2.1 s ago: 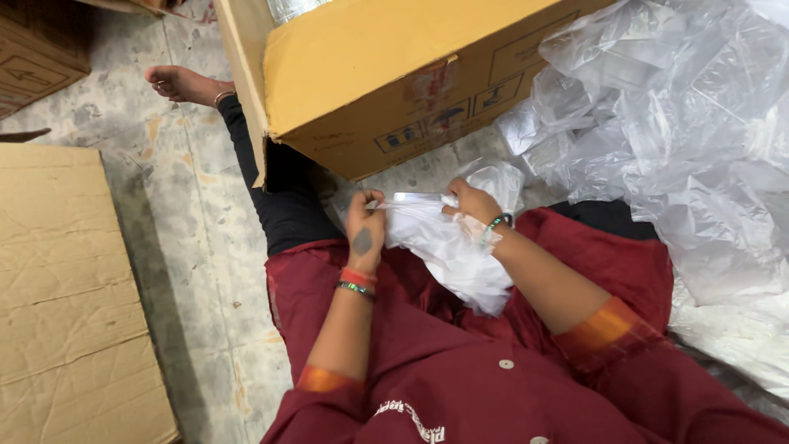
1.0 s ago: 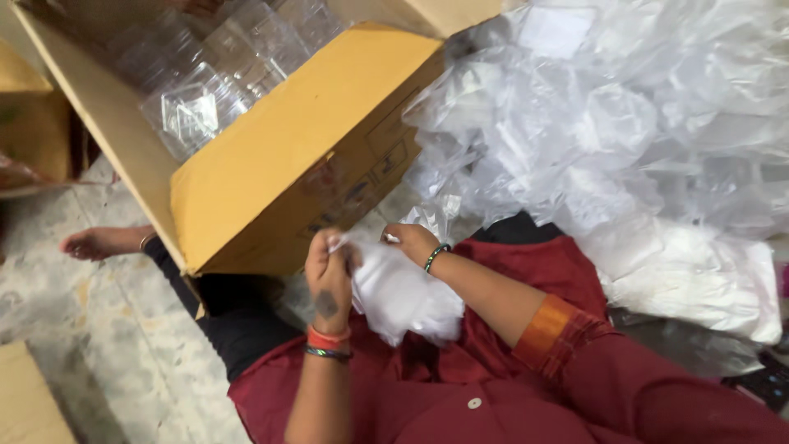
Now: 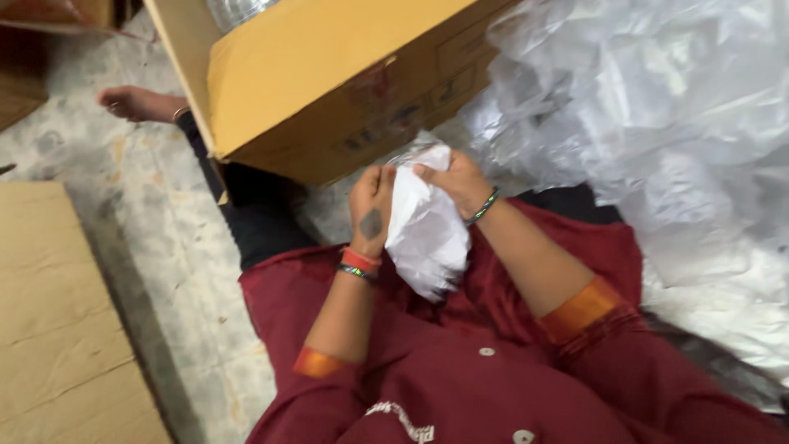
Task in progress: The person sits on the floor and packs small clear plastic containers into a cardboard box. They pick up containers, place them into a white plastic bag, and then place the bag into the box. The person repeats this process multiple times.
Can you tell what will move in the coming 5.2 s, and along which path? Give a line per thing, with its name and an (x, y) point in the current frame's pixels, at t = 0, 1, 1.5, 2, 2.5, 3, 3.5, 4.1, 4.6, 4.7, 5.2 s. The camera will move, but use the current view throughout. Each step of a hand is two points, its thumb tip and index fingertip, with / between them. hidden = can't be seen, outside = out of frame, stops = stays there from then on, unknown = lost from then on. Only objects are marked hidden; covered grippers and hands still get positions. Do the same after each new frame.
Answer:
bundle of white plastic bags: (427, 228) (428, 227) (462, 237) (447, 241) (453, 244) (439, 253) (450, 241) (421, 232) (425, 227) stops
clear container in a plastic bag: hidden hidden (400, 182) (402, 212) (410, 213) (397, 220) outside outside hidden hidden hidden
left hand: (392, 170)/(392, 181) (392, 172)/(397, 178) (344, 161)/(358, 171) (369, 203)/(362, 192) (374, 195)/(372, 182) (363, 182)/(375, 183) (613, 50)/outside (391, 181)/(397, 188) (389, 189)/(390, 187) (404, 194)/(401, 190) (400, 191)/(399, 192)
right hand: (420, 166)/(415, 159) (419, 164)/(417, 162) (438, 151)/(439, 175) (417, 185)/(418, 168) (418, 188)/(407, 178) (404, 176)/(402, 182) (419, 131)/(413, 137) (406, 168)/(401, 161) (414, 168)/(415, 174) (413, 176)/(414, 177) (416, 176)/(417, 181)

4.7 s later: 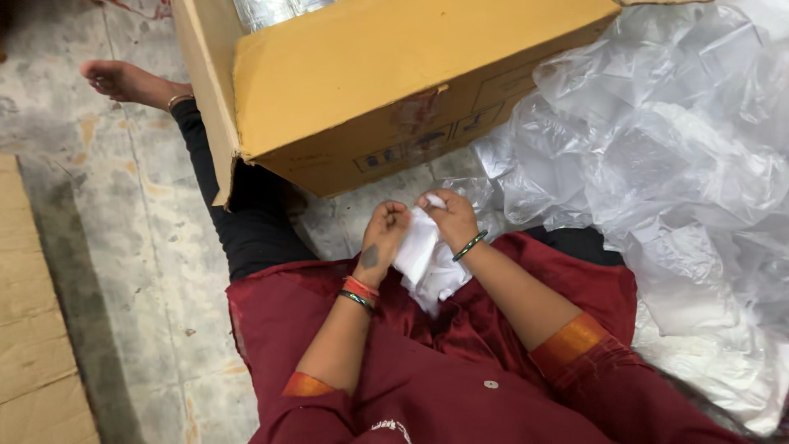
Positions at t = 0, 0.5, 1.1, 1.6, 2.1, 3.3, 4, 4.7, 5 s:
bundle of white plastic bags: (428, 255) (431, 255) (492, 266) (461, 279) (452, 272) (413, 260) (408, 258) (413, 361) (407, 302)
large yellow cardboard box: (376, 80) (376, 80) (376, 80) (376, 80) (376, 80) (376, 80) outside (417, 82) (401, 75)
clear container in a plastic bag: hidden hidden (431, 235) (417, 244) (407, 232) outside hidden hidden hidden
left hand: (408, 217)/(404, 212) (404, 214)/(403, 214) (393, 214)/(397, 211) (386, 210)/(384, 209) (376, 204)/(370, 192) (573, 63)/(582, 26) outside (405, 297)/(370, 251) (352, 209)/(312, 166)
right hand: (420, 201)/(419, 201) (422, 201)/(420, 206) (458, 221)/(458, 220) (428, 229)/(427, 214) (416, 205)/(414, 204) (400, 201)/(392, 193) (395, 195)/(389, 193) (360, 355)/(353, 351) (382, 238)/(373, 226)

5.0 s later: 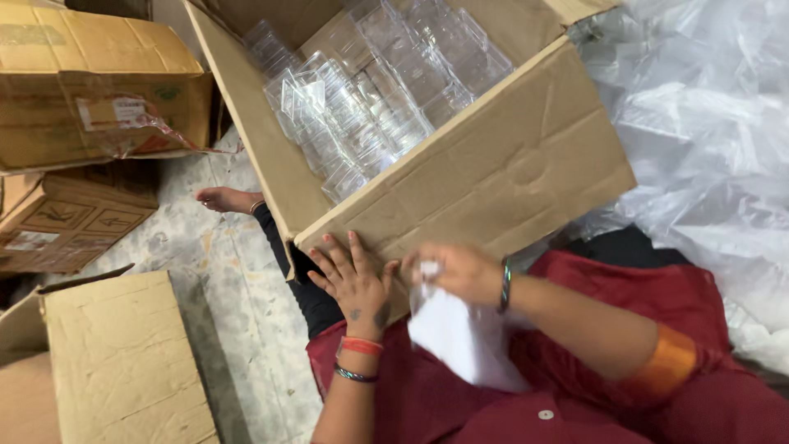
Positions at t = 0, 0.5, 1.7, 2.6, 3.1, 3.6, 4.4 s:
bundle of white plastic bags: (459, 335) (492, 308) (514, 281) (512, 281) (517, 285) (524, 285) (535, 285)
large yellow cardboard box: (401, 142) (421, 146) (430, 166) stops
clear plastic container: hidden hidden (393, 154) (425, 162) (435, 153) (406, 218) (467, 297)
left hand: (394, 259)/(352, 232) (401, 96)/(388, 74) (406, 134)/(404, 131) (414, 138)/(416, 139) (433, 140)/(435, 125) (354, 190)/(391, 102) (451, 288)/(438, 276)
right hand: (422, 279)/(414, 270) (447, 280)/(429, 276) (468, 284)/(440, 280) (466, 281)/(439, 275) (464, 282)/(441, 279) (477, 279)/(467, 276) (493, 267)/(489, 269)

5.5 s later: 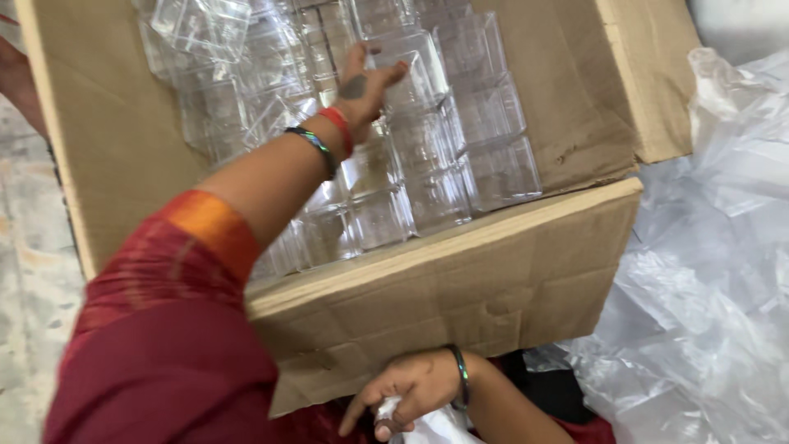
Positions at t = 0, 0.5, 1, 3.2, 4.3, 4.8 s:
bundle of white plastic bags: (432, 428) (436, 428) hidden (502, 408) (552, 405) (533, 410)
clear plastic container: (408, 72) (431, 148) outside (372, 433) hidden hidden
clear plastic container: (503, 171) (503, 171) hidden hidden (476, 153) (473, 164)
left hand: (404, 70)/(374, 47) (437, 137)/(402, 111) outside/(437, 360) (305, 429)/(337, 245) (479, 158)/(449, 138) (483, 162)/(473, 148)
right hand: (382, 439)/(349, 434) (381, 440)/(344, 432) (384, 397)/(352, 385) (455, 358)/(426, 343) (547, 330)/(522, 316) (534, 337)/(505, 325)

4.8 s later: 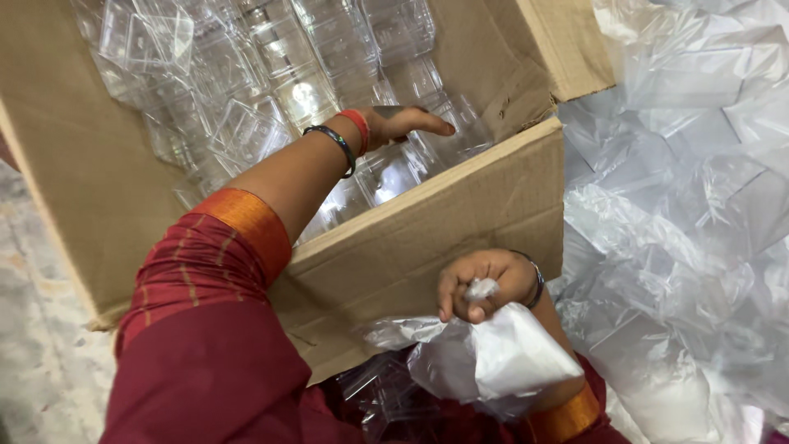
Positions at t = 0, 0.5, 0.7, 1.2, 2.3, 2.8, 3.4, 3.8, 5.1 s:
bundle of white plastic bags: (505, 358) (527, 344) (523, 339) (511, 330) (504, 349) (499, 352) (498, 345) (502, 344) (498, 266)
clear plastic container: (441, 136) (353, 307) outside outside outside outside outside outside hidden
clear plastic container: hidden hidden hidden hidden (307, 148) (295, 150) (321, 149) (341, 169) (379, 414)
left hand: (443, 132)/(439, 120) outside/(293, 314) outside/(403, 414) (235, 137)/(216, 128) (296, 148)/(274, 118) (272, 120)/(266, 111) (311, 171)/(286, 121) (333, 159)/(328, 144) (439, 413)/(446, 352)
right hand: (501, 290)/(472, 283) (518, 253)/(490, 241) (519, 248)/(491, 236) (495, 253)/(465, 243) (462, 294)/(434, 287) (455, 294)/(429, 287) (457, 292)/(432, 286) (462, 289)/(439, 281) (468, 205)/(442, 197)

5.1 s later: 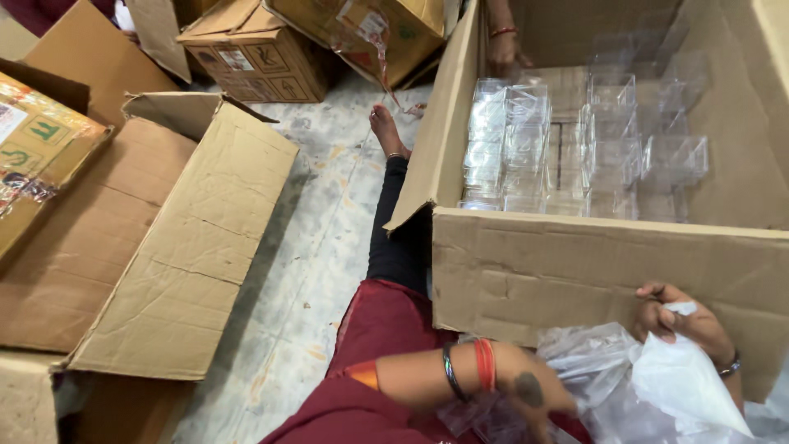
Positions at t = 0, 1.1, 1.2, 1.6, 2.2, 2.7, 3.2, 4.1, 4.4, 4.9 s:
bundle of white plastic bags: (672, 388) (647, 387) (648, 395) (655, 423) (654, 425) (650, 424) (648, 422) (661, 408) (627, 374) (557, 371)
clear plastic container: hidden hidden hidden hidden (520, 213) (530, 215) (519, 207) (565, 194) (572, 168) (526, 282)
left hand: outside/(581, 417) (505, 257)/(511, 239) (504, 257)/(511, 240) (481, 257)/(486, 244) (534, 198)/(514, 200) (531, 211)/(501, 216) (532, 214)/(499, 207) (565, 191)/(547, 165) (578, 206)/(562, 129) (512, 341)/(490, 268)
right hand: (666, 314)/(640, 297) (639, 356)/(615, 337) (641, 358)/(615, 337) (631, 358)/(606, 344) (633, 366)/(606, 349) (624, 360)/(597, 346) (624, 362)/(598, 347) (647, 355)/(618, 339) (637, 316)/(616, 272) (570, 280)/(539, 286)

